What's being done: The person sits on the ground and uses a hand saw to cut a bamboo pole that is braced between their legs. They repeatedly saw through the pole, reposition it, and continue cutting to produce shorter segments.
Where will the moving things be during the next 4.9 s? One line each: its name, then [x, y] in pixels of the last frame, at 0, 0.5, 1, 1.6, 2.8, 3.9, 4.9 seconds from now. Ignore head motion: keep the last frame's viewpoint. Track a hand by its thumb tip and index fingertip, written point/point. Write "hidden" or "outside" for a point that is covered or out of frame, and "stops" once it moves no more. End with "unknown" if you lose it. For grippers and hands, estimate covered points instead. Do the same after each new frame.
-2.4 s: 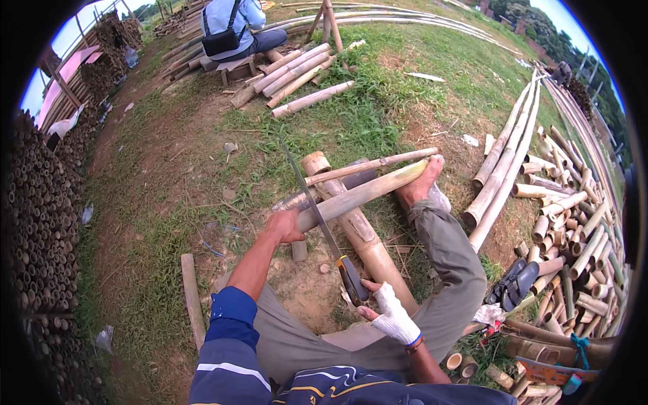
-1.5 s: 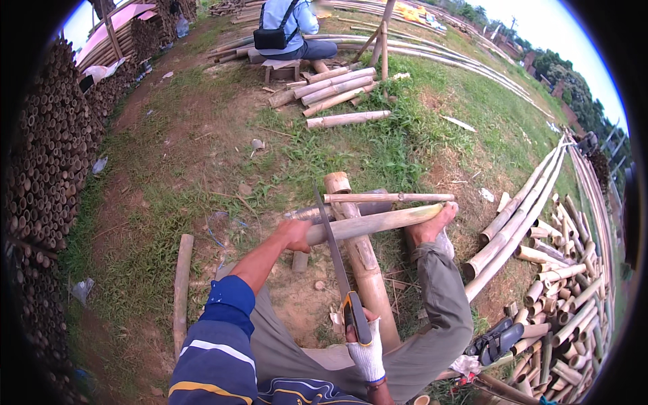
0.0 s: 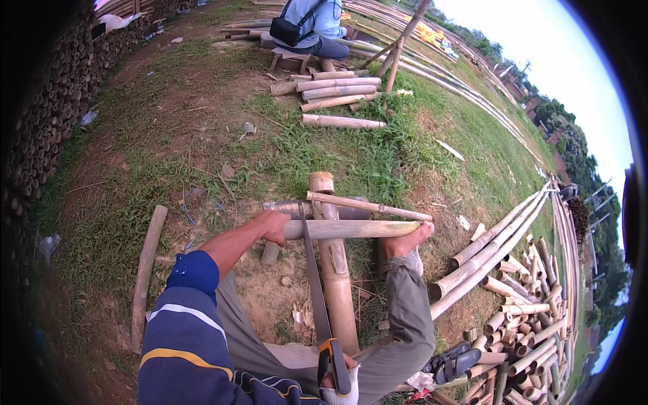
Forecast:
hand saw with orange and black handle: [319, 304] [313, 282] [303, 241] [304, 252] [304, 235] [316, 302] [300, 238]
grey-green bamboo pole: [349, 229] [346, 227] [346, 225] [346, 224] [342, 223] stops
right hand: [321, 367]/[332, 347] [317, 341]/[327, 320] [301, 290]/[313, 268] [303, 309]/[317, 287] [310, 288]/[319, 267] [325, 356]/[332, 337] [308, 288]/[315, 267]

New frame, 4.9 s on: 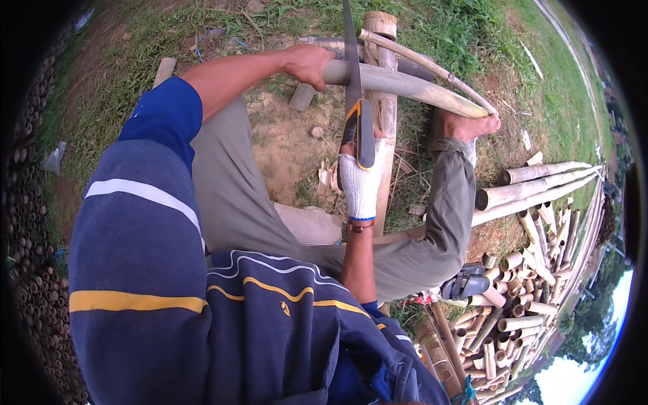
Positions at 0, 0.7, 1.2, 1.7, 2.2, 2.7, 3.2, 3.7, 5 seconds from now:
hand saw with orange and black handle: [354, 89] [362, 133] [359, 78] [359, 81] [356, 172] [355, 171] [354, 97] [359, 81] [366, 109]
grey-green bamboo pole: [405, 85] [415, 95] [408, 89] [409, 91] [406, 92] [405, 89] [406, 86] [410, 92] [401, 86]
right hand: [350, 155]/[366, 131] [349, 201]/[364, 178] [346, 133]/[364, 110] [350, 137]/[367, 116] [348, 241]/[360, 225] [347, 251]/[359, 233] [342, 160]/[361, 135] [345, 135]/[364, 115] [334, 161]/[356, 136]

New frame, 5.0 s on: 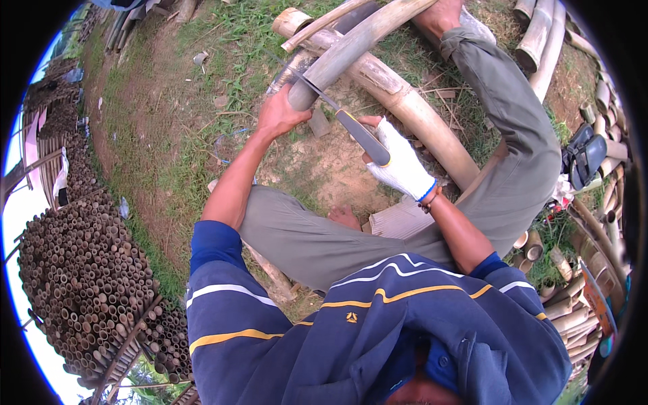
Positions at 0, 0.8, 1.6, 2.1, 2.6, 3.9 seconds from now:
hand saw with orange and black handle: [334, 105] [326, 103] [341, 103] [346, 97] [354, 104] [354, 104]
grey-green bamboo pole: [359, 40] [351, 47] [372, 28] stops
short bamboo segment: hidden hidden [297, 120] [318, 107] [337, 130] [361, 156]
short bamboo segment: [319, 123] [319, 123] [319, 123] [330, 130] [341, 138] [336, 164]
left hand: [309, 113]/[295, 90] [299, 110]/[280, 90] [313, 128]/[295, 128] [334, 118]/[313, 103] [342, 150]/[342, 131] [347, 103]/[327, 83]
right hand: [367, 157]/[362, 123] [350, 145]/[346, 109] [378, 153]/[385, 148] [383, 147]/[400, 142] [363, 133]/[354, 129] [369, 140]/[343, 154]

